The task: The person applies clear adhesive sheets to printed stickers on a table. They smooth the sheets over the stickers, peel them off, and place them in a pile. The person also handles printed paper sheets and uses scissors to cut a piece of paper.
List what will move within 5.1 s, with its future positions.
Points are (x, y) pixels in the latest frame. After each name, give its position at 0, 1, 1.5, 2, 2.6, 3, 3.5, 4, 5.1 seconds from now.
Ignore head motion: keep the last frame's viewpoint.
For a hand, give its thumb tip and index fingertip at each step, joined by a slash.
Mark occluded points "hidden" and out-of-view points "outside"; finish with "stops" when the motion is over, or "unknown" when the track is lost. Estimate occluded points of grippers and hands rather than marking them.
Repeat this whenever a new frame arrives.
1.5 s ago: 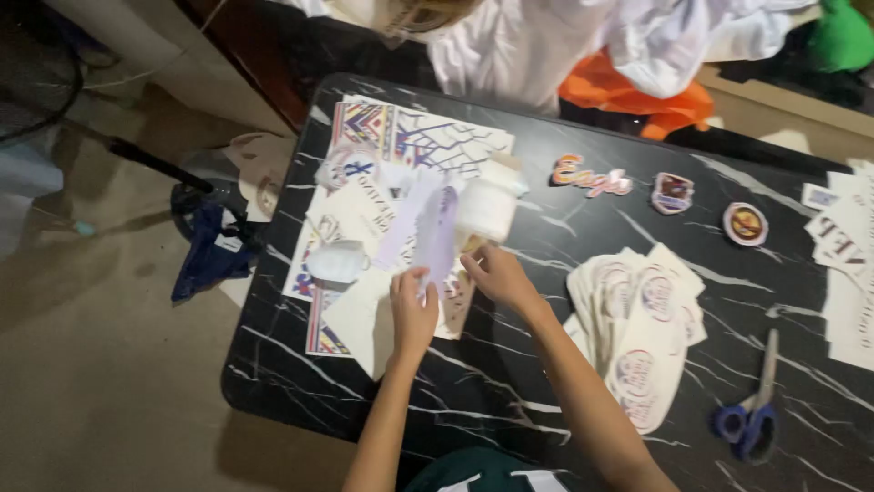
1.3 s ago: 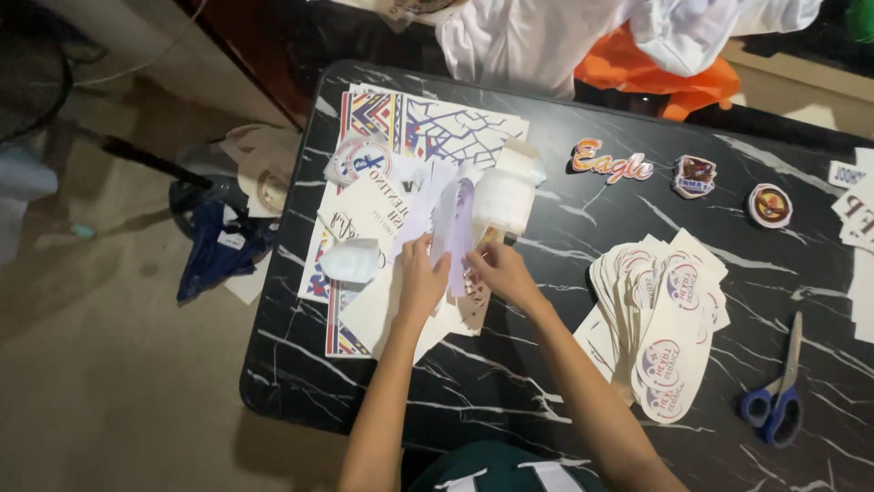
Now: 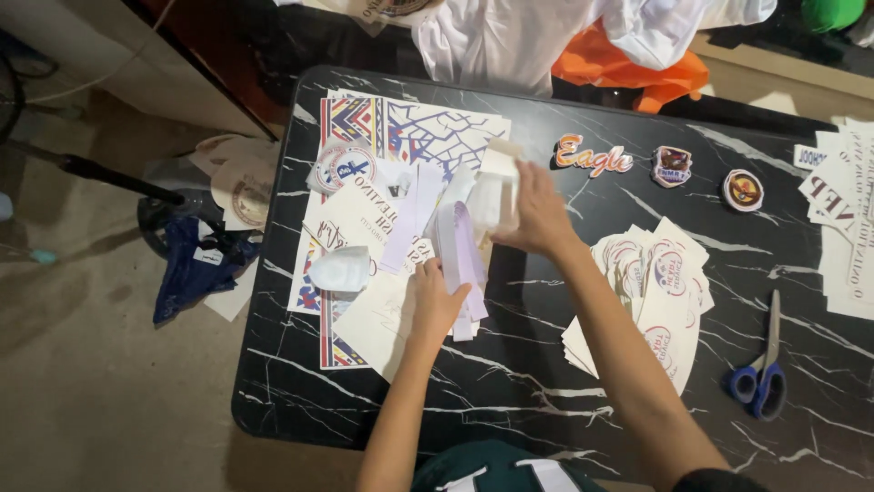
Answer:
curled translucent white transfer strips: (497, 205) (527, 270) (507, 301) (508, 280) (531, 307) (525, 301) (536, 316) (522, 318) (453, 300)
folded bundle of lavender strips: (463, 267) (531, 299) stops
left hand: (469, 287)/(441, 262) (477, 260)/(486, 236) (492, 249)/(540, 252) (477, 221)/(528, 227) (514, 269)/(548, 278) (511, 280)/(549, 277) (522, 324)/(569, 297) (535, 326)/(544, 317) (455, 289)/(467, 298)
right hand: (493, 234)/(519, 163) (551, 249)/(512, 257) (522, 304)/(494, 301) (516, 337)/(504, 325) (530, 254)/(542, 192) (517, 245)/(508, 230) (535, 220)/(524, 221) (520, 221)/(514, 223) (487, 225)/(494, 220)

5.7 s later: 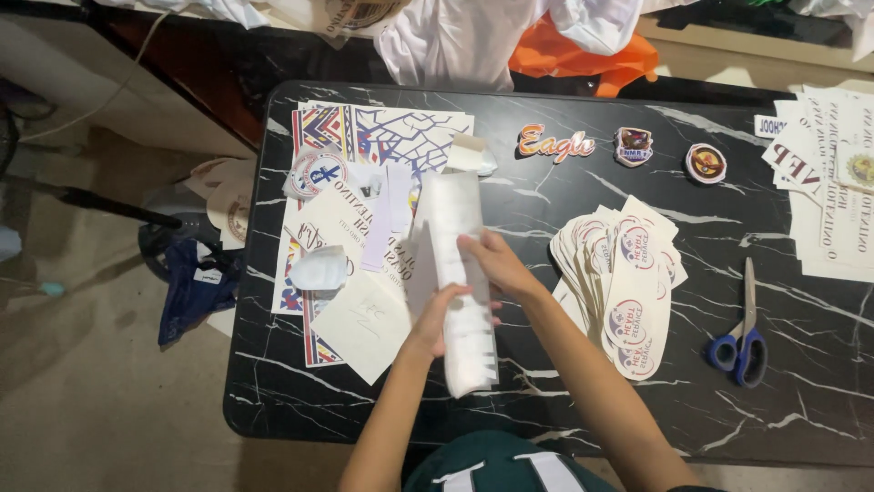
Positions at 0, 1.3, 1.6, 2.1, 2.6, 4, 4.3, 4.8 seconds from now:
curled translucent white transfer strips: (460, 283) (497, 283) (516, 261) (568, 203) (562, 192) (587, 172) (622, 169) (614, 174)
stack of shield-shaped Commander stickers: (470, 156) (470, 156) (470, 156) (470, 156) (470, 156) (486, 144) (472, 146) (474, 140)
left hand: (468, 287)/(491, 291) (415, 289)/(457, 266) (433, 280)/(451, 248) (492, 200)/(492, 183) (489, 185)/(491, 171) (475, 162)/(474, 144) (474, 175)/(468, 147) (464, 159)/(468, 150)
right hand: (464, 240)/(459, 243) (581, 258)/(573, 245) (599, 247)/(594, 234) (646, 205)/(644, 189) (637, 197)/(639, 195) (630, 183)/(640, 173) (639, 178)/(650, 168) (610, 187)/(639, 166)

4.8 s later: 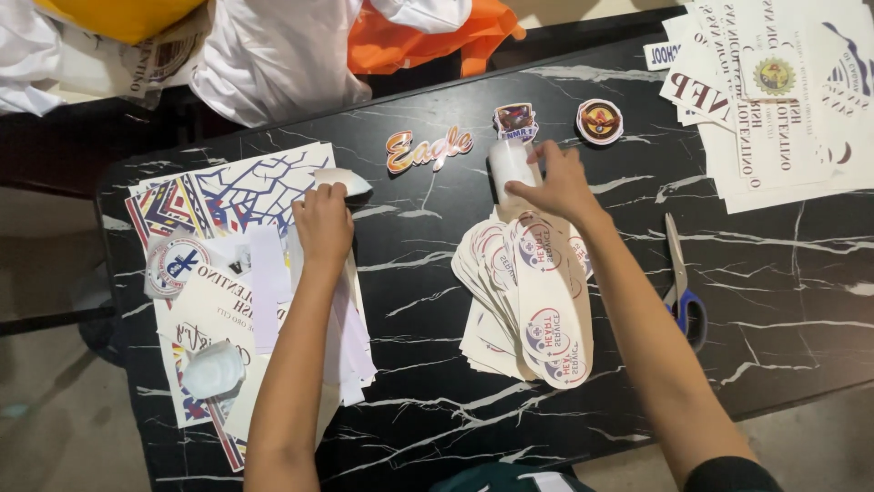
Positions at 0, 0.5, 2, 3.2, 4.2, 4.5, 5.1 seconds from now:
curled translucent white transfer strips: (513, 172) (417, 207) (369, 263) stops
stack of shield-shaped Commander stickers: (343, 184) (326, 179) (382, 379) (381, 351) (376, 366) (367, 390) (380, 381)
left hand: (341, 207)/(341, 197) (324, 202)/(324, 187) (391, 358)/(405, 328) (386, 347)/(369, 296) (378, 370)/(378, 337) (375, 382)/(370, 346) (386, 382)/(375, 345)
right hand: (512, 190)/(536, 159) (423, 216)/(441, 183) (393, 374)/(370, 348) (445, 325)/(436, 292) (450, 300)/(454, 285) (467, 358)/(465, 323) (429, 350)/(434, 323)

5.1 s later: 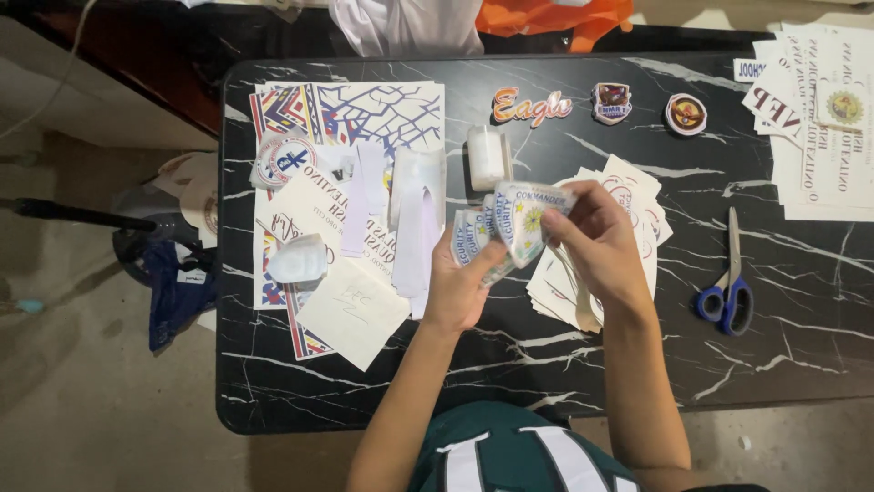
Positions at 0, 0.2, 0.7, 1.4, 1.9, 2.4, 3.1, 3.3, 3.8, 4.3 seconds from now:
stack of shield-shaped Commander stickers: (507, 230) (511, 229) (506, 236) (494, 224) (496, 218) (498, 217) (499, 217) (499, 213) (503, 213) (494, 213)
left hand: (499, 244)/(492, 214) (499, 249)/(504, 211) (498, 251)/(489, 219) (473, 235)/(477, 210) (479, 226)/(475, 203) (474, 223)/(482, 195) (480, 217)/(474, 196) (472, 217)/(477, 196) (487, 223)/(477, 198) (479, 214)/(471, 190)
right hand: (548, 216)/(552, 199) (563, 204)/(574, 165) (549, 228)/(549, 197) (543, 197)/(546, 182) (531, 205)/(528, 178) (546, 189)/(550, 174) (532, 211)/(533, 199) (542, 203)/(542, 190) (539, 203)/(538, 177) (581, 180)/(583, 165)

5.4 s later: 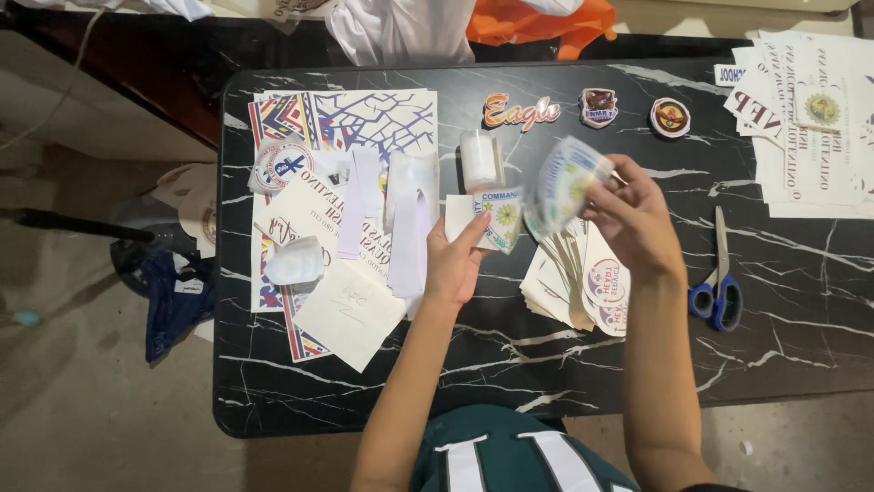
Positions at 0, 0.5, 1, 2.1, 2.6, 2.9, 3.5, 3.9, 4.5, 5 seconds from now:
stack of shield-shaped Commander stickers: (527, 206) (542, 222) (550, 222) (639, 226) (671, 204) (696, 175) (666, 165) stops
left hand: (484, 217)/(480, 196) (510, 215)/(518, 197) (532, 215)/(536, 195) (616, 214)/(612, 189) (668, 200)/(665, 189) (689, 175)/(684, 164) (653, 174)/(642, 160) (651, 172)/(648, 140) (661, 160)/(662, 134) (492, 248)/(488, 239)
right hand: (591, 187)/(591, 167) (573, 218)/(562, 185) (567, 254)/(589, 169) (665, 243)/(671, 186) (700, 203)/(686, 194) (724, 173)/(716, 165) (677, 164)/(677, 158) (676, 162)/(692, 149) (705, 148)/(715, 140) (524, 194)/(528, 170)

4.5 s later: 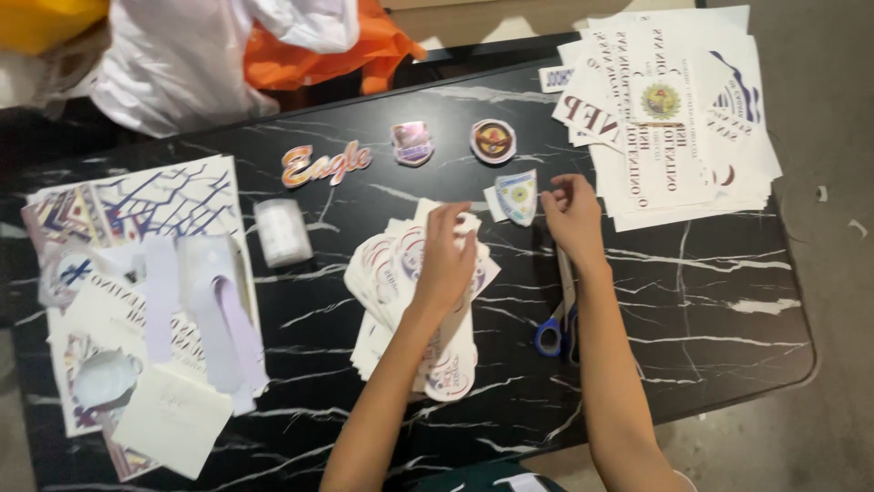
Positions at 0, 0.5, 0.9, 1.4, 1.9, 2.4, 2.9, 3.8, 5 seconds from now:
folded bundle of lavender strips: (232, 342) (232, 342) (245, 322) (249, 327) (242, 331) (248, 333) (261, 347) (276, 340) (544, 165)
left hand: (472, 234)/(468, 205) (290, 366)/(286, 354) (221, 361)/(210, 348) (224, 327)/(189, 315) (206, 329)/(200, 312) (206, 325)/(208, 314) (224, 336)/(236, 322) (249, 316)/(254, 306) (399, 333)/(380, 308)
right hand: (543, 196)/(555, 184) (307, 306)/(305, 279) (256, 341)/(265, 326) (230, 316)/(233, 306) (214, 333)/(189, 278) (195, 351)/(164, 310) (211, 345)/(190, 326) (244, 399)/(261, 351) (542, 190)/(559, 178)

